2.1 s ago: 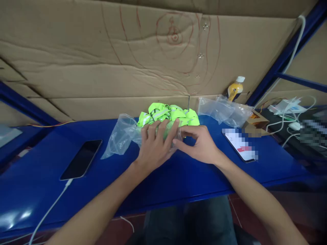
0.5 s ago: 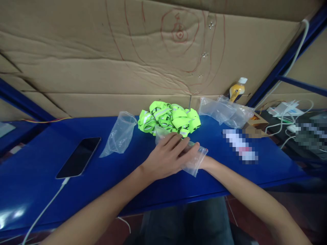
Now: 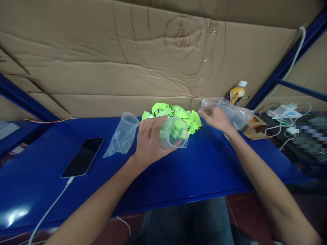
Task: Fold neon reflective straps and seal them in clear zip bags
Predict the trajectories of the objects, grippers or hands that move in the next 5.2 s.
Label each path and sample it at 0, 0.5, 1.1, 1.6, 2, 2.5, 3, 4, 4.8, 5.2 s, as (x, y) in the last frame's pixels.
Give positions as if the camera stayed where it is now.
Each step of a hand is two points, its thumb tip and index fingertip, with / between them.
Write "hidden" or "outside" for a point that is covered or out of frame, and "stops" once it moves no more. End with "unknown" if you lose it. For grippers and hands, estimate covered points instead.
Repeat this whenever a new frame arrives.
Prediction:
clear zip bag: (169, 132) (169, 132) (171, 131) (169, 129) (169, 135) (168, 140) (169, 139) (172, 145) (173, 150) (171, 139)
neon reflective strap: (188, 120) (190, 123) (208, 114) (203, 121) (203, 135) (198, 143) (194, 144) (199, 150) (199, 154) (201, 145)
left hand: (180, 140)/(168, 118) (179, 140)/(169, 117) (178, 139)/(171, 118) (174, 137)/(167, 113) (179, 143)/(174, 117) (183, 149)/(183, 128) (181, 147)/(172, 126) (183, 149)/(179, 133) (185, 150)/(185, 138) (183, 148)/(184, 125)
right hand: (197, 113)/(203, 118) (191, 122)/(195, 123) (205, 114)/(207, 112) (199, 124)/(203, 116) (201, 140)/(200, 133) (192, 148)/(192, 142) (185, 140)/(185, 136) (189, 150)/(181, 141) (185, 151)/(182, 149) (186, 141)/(180, 137)

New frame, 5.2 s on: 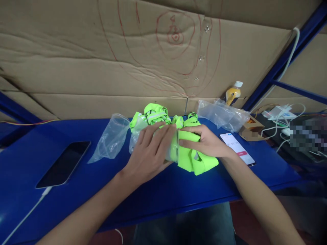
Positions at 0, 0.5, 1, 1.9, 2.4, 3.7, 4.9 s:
clear zip bag: (162, 144) (163, 149) (147, 142) (144, 139) (155, 151) (148, 147) (157, 150)
neon reflective strap: (192, 152) (189, 156) (182, 150) (182, 149) (176, 154) (172, 147) (170, 151)
left hand: (176, 152)/(176, 128) (174, 153)/(176, 136) (164, 150)/(175, 128) (176, 153)/(180, 130) (167, 161)/(173, 141) (175, 162)/(170, 137) (177, 166)/(174, 142)
right hand: (178, 145)/(173, 141) (176, 152)/(185, 147) (182, 162)/(169, 134) (178, 154)/(174, 143) (175, 164)/(167, 147) (180, 150)/(169, 142) (171, 152)/(168, 155)

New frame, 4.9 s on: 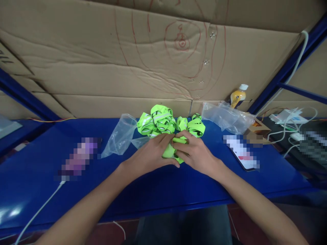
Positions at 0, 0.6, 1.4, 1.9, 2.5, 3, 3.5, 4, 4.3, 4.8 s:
clear zip bag: (161, 148) (164, 148) (164, 148) (165, 146) (167, 144) (167, 145) (170, 146) (171, 156) (169, 157) (169, 159)
neon reflective strap: (174, 149) (170, 148) (165, 147) (165, 150) (166, 151) (166, 150) (170, 149) (171, 159) (169, 160) (170, 162)
left hand: (180, 165)/(178, 141) (182, 165)/(176, 137) (182, 155)/(175, 136) (166, 137)/(167, 126) (173, 134)/(173, 133) (170, 135)/(171, 135) (166, 132)/(168, 130) (168, 135)/(171, 138) (169, 137)/(172, 138) (170, 138)/(172, 139)
right hand: (175, 150)/(171, 153) (172, 149)/(170, 147) (174, 153)/(173, 157) (170, 154)/(169, 138) (174, 150)/(173, 139) (174, 150)/(172, 147) (183, 132)/(184, 124) (174, 139)/(178, 142) (172, 140)/(177, 142) (176, 139)/(178, 143)

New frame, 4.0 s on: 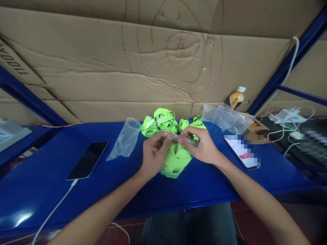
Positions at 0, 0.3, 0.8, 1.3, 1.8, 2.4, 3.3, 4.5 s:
clear zip bag: (175, 156) (174, 157) (174, 158) (175, 159) (175, 158) (172, 155) (172, 152) (209, 123)
neon reflective strap: (176, 159) (174, 159) (174, 161) (175, 162) (175, 161) (173, 158) (172, 155) (210, 126)
left hand: (173, 136)/(175, 139) (173, 138)/(176, 139) (174, 138)/(176, 140) (175, 141)/(178, 141) (176, 139)/(178, 140) (176, 138)/(175, 138) (173, 134)/(173, 134) (164, 128)/(172, 126)
right hand: (178, 140)/(181, 143) (176, 141)/(181, 143) (179, 140)/(181, 144) (180, 141)/(182, 146) (182, 141)/(184, 146) (182, 140)/(185, 143) (184, 136)/(186, 136) (210, 126)/(211, 115)

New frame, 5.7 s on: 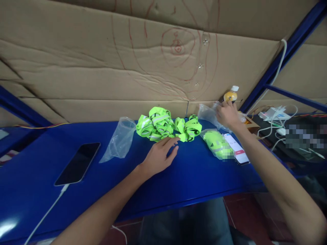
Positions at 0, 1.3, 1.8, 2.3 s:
neon reflective strap: (188, 128) (191, 117) (202, 104) (192, 97)
clear zip bag: (221, 116) (163, 139) (162, 168) (162, 168)
left hand: (176, 147)/(181, 140) (179, 151)/(163, 122) (177, 105)/(172, 90) (175, 88)/(167, 75)
right hand: (218, 112)/(219, 110) (202, 113)/(199, 111) (206, 86)/(200, 88) (190, 86)/(187, 86)

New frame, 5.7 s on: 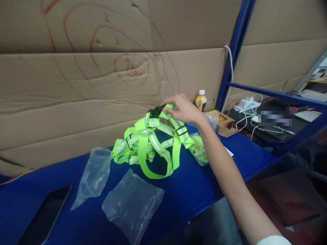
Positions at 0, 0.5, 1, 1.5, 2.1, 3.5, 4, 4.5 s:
neon reflective strap: (159, 140) (159, 140) (157, 142) (157, 136) (157, 137) (161, 134) (136, 124) (147, 156)
right hand: (164, 109)/(158, 111) (163, 110)/(157, 111) (158, 112)/(153, 112) (163, 105)/(159, 101) (145, 105)/(150, 105) (204, 71)/(205, 75) (245, 77)/(239, 87) (197, 74)/(193, 77)

